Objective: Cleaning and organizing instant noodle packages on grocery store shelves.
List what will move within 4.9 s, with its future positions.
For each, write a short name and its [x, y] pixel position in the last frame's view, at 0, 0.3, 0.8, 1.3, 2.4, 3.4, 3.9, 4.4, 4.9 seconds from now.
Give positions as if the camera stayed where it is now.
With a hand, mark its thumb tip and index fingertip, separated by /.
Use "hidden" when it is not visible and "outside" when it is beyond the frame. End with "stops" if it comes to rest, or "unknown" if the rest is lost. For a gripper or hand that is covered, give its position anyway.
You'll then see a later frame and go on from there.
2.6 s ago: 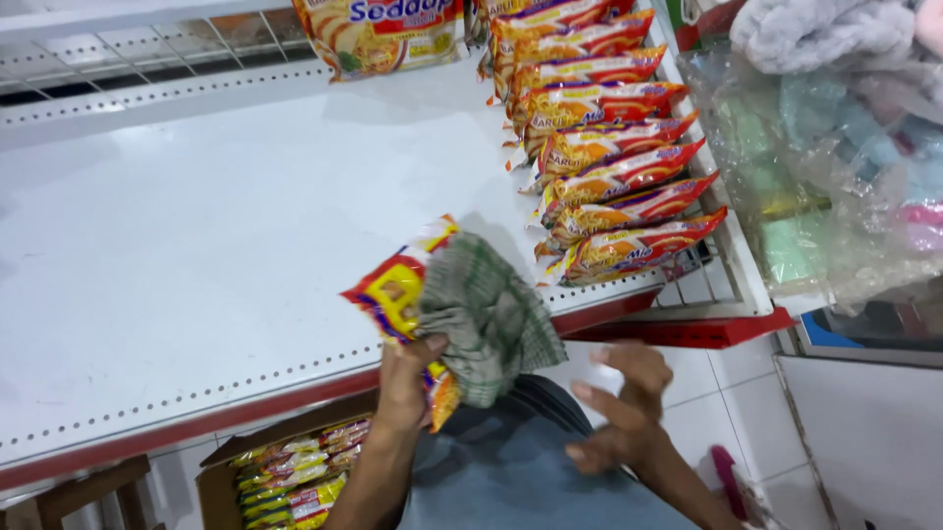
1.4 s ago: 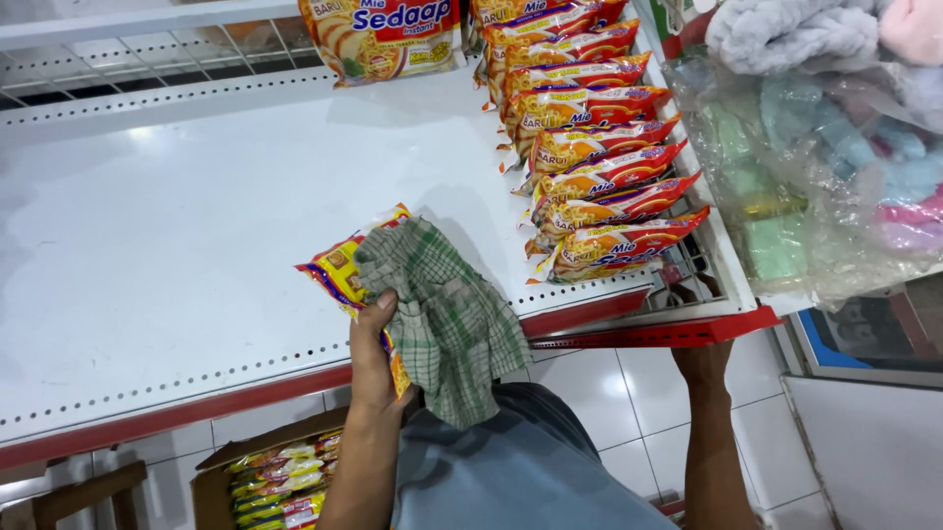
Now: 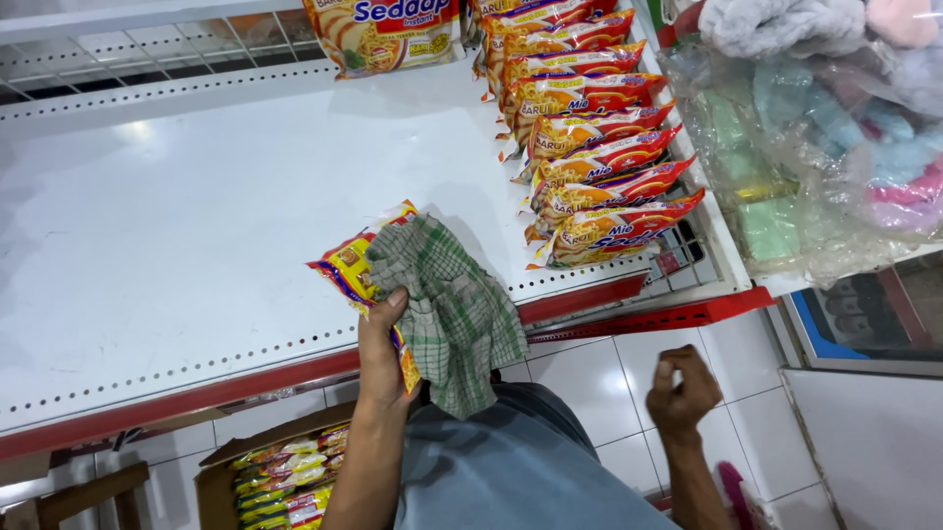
green checkered cloth: [446, 311] [482, 338] [456, 375] [476, 382] [458, 400] [512, 335] [471, 360] [516, 366] [489, 357]
Mie Sedaap noodle packet: [371, 284] [435, 320] [437, 311] [448, 376] [447, 297] [469, 324] [439, 327] [414, 306] [444, 312]
left hand: [400, 298]/[416, 266] [458, 350]/[456, 298] [396, 358]/[462, 305] [419, 350]/[473, 311] [418, 342]/[444, 296] [434, 323]/[459, 272] [435, 329]/[440, 273] [383, 326]/[410, 282] [408, 312]/[456, 274]
right hand: [668, 358]/[661, 368] [522, 445]/[525, 369] [452, 419]/[441, 350] [469, 366]/[465, 307] [423, 436]/[411, 371] [510, 306]/[521, 255] [460, 314]/[457, 247] [506, 329]/[508, 262] [465, 333]/[475, 260]

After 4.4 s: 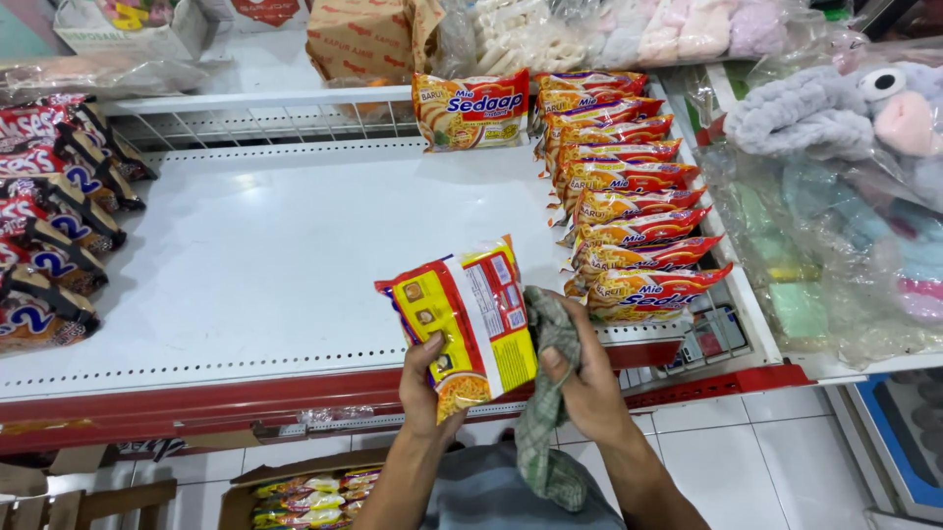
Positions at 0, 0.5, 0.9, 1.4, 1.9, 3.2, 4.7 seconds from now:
green checkered cloth: [548, 390] [525, 369] [530, 345] [543, 358] [537, 394] [553, 369] [598, 430]
Mie Sedaap noodle packet: [464, 327] [491, 337] [495, 344] [499, 330] [456, 287] [477, 303] [499, 127]
left hand: [437, 338]/[463, 308] [458, 332]/[503, 307] [469, 332]/[505, 300] [478, 331]/[520, 315] [395, 280]/[467, 239] [409, 294]/[417, 271] [490, 143]/[490, 89]
right hand: [542, 353]/[550, 298] [507, 346]/[523, 283] [512, 321]/[524, 267] [523, 309]/[538, 251] [525, 399]/[534, 361] [533, 350]/[544, 325] [576, 414]/[580, 385]

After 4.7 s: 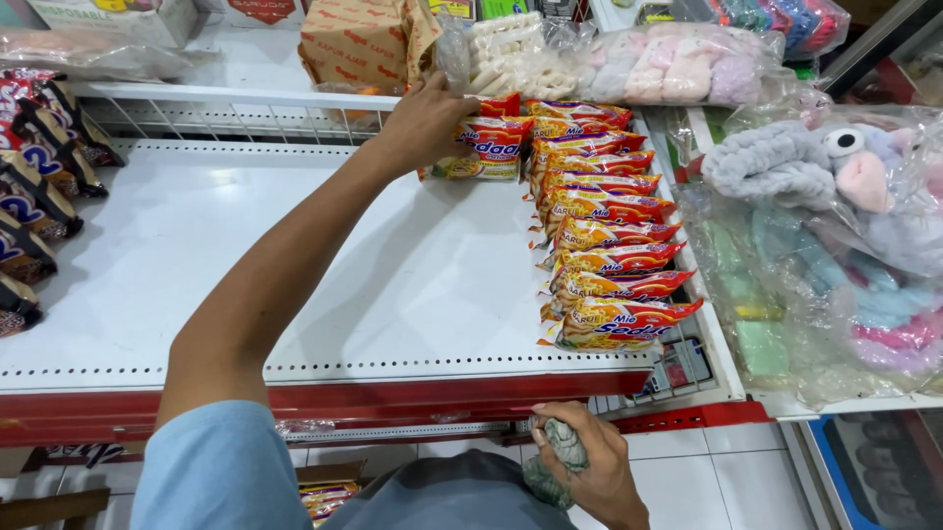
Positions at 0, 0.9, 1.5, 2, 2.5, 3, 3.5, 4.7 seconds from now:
green checkered cloth: [557, 456] [551, 455] [545, 454] [547, 452] [549, 455] [554, 456] [500, 461] outside
Mie Sedaap noodle packet: [480, 149] [497, 146] [485, 144] [483, 143] [490, 135] [483, 134] [459, 139] [459, 139]
left hand: [471, 164]/[475, 112] [493, 160]/[494, 96] [476, 184]/[413, 125] [484, 180]/[421, 124] [513, 155]/[423, 104] [510, 149]/[417, 109] [323, 206]/[308, 178] [289, 511]/[278, 493]
right hand: [536, 438]/[542, 409] [528, 433]/[532, 404] [521, 436]/[523, 405] [521, 437]/[521, 407] [521, 438]/[520, 408] [527, 442]/[525, 410] [476, 458]/[474, 436] outside

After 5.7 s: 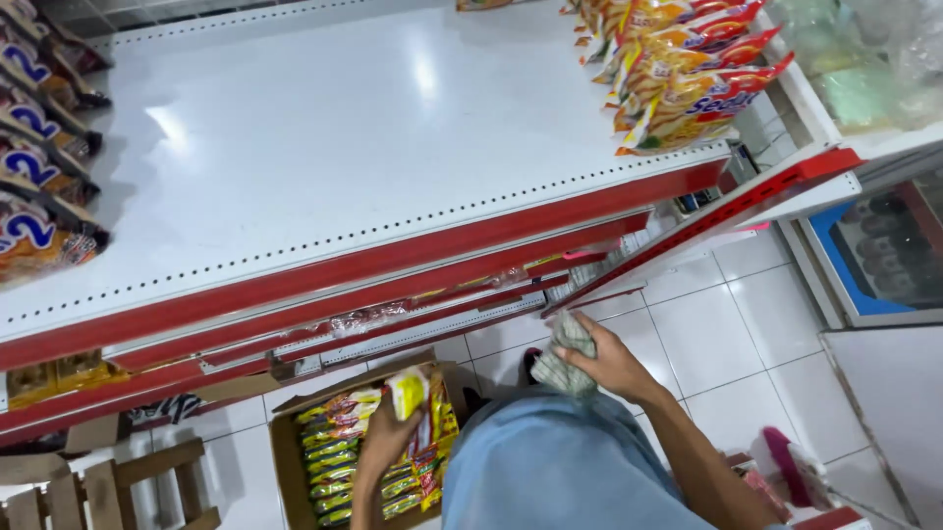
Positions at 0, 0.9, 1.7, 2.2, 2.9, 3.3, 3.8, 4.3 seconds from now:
green checkered cloth: [566, 358] [660, 276] [647, 288] [650, 278] [627, 291] [659, 276] [624, 295] [636, 295]
Mie Sedaap noodle packet: [410, 400] [583, 263] [582, 262] [567, 275] [578, 255] [577, 275] [588, 245] [598, 241]
left hand: [424, 408]/[404, 391] [550, 277]/[590, 239] [558, 282]/[582, 275] [557, 280]/[584, 264] [540, 255]/[603, 252] [577, 284]/[597, 266] [545, 223]/[585, 185] [548, 217]/[599, 175]
right hand: [557, 352]/[552, 328] [612, 335]/[660, 262] [604, 331]/[644, 271] [616, 319]/[651, 260] [593, 352]/[621, 281] [626, 314]/[666, 250] [602, 338]/[620, 288] [607, 339]/[630, 294]

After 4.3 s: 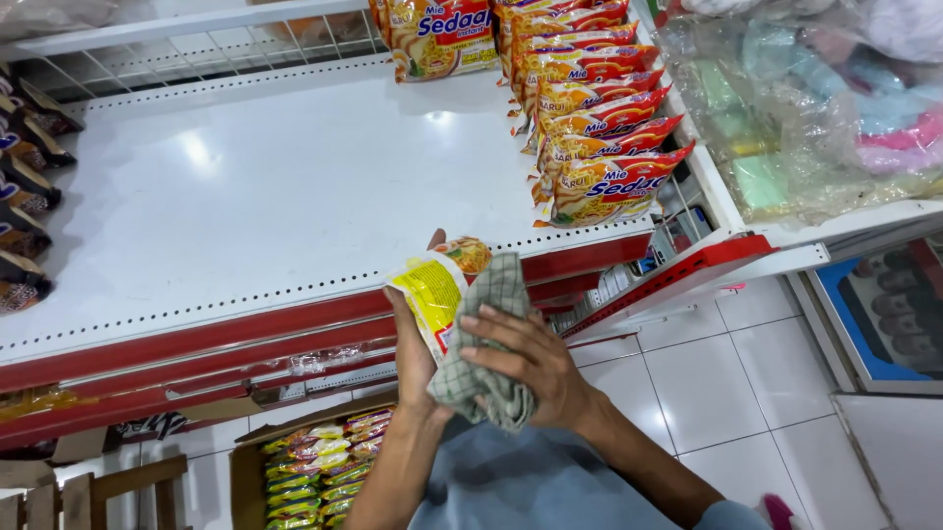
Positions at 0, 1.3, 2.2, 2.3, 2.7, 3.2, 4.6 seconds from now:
green checkered cloth: [488, 346] [515, 308] [564, 321] [551, 324] [523, 311] [494, 336] [533, 302]
Mie Sedaap noodle packet: [445, 299] [471, 307] [497, 327] [497, 322] [485, 323] [467, 310] [484, 343]
left hand: [384, 285]/[443, 237] [450, 306]/[495, 282] [470, 305]/[475, 282] [475, 301]/[485, 280] [461, 320]/[491, 290] [443, 312]/[502, 299] [454, 316]/[516, 304]
right hand: [470, 392]/[473, 348] [482, 352]/[505, 283] [537, 340]/[549, 274] [529, 350]/[542, 276] [497, 345]/[511, 279] [476, 378]/[493, 316] [502, 352]/[519, 285]

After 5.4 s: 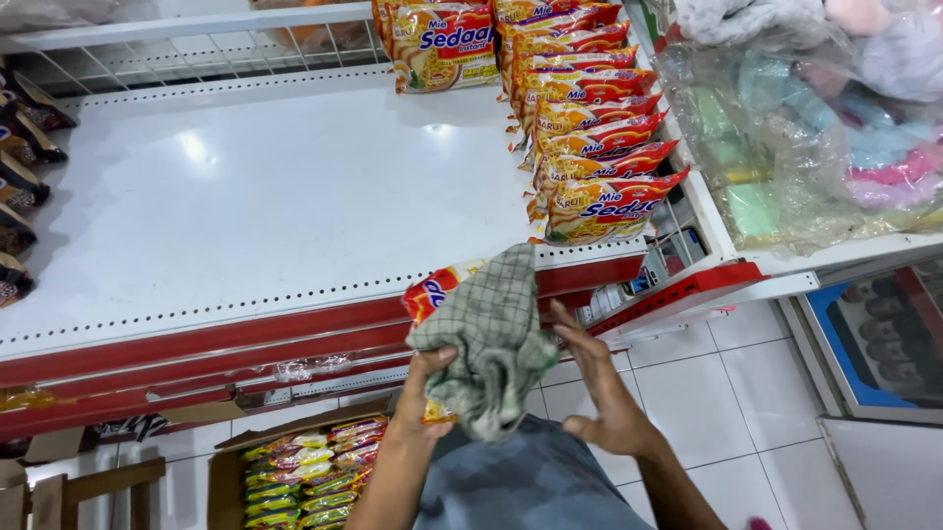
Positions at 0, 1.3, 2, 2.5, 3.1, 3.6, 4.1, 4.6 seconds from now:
green checkered cloth: [488, 343] [454, 362] [451, 360] [452, 362] [451, 361] [453, 362] [453, 362] [482, 373]
Mie Sedaap noodle packet: [442, 317] [412, 303] [409, 304] [408, 304] [407, 305] [407, 304] [408, 305] [435, 325]
left hand: [452, 357]/[472, 320] [415, 339]/[457, 312] [412, 340]/[451, 310] [412, 341]/[455, 311] [411, 341]/[454, 312] [413, 342]/[455, 314] [414, 341]/[456, 315] [452, 365]/[467, 321]
right hand: [555, 421]/[556, 340] [682, 293]/[679, 275] [670, 291]/[666, 266] [679, 281]/[665, 262] [671, 296]/[673, 265] [673, 300]/[684, 278] [670, 304]/[680, 284] [651, 384]/[643, 372]

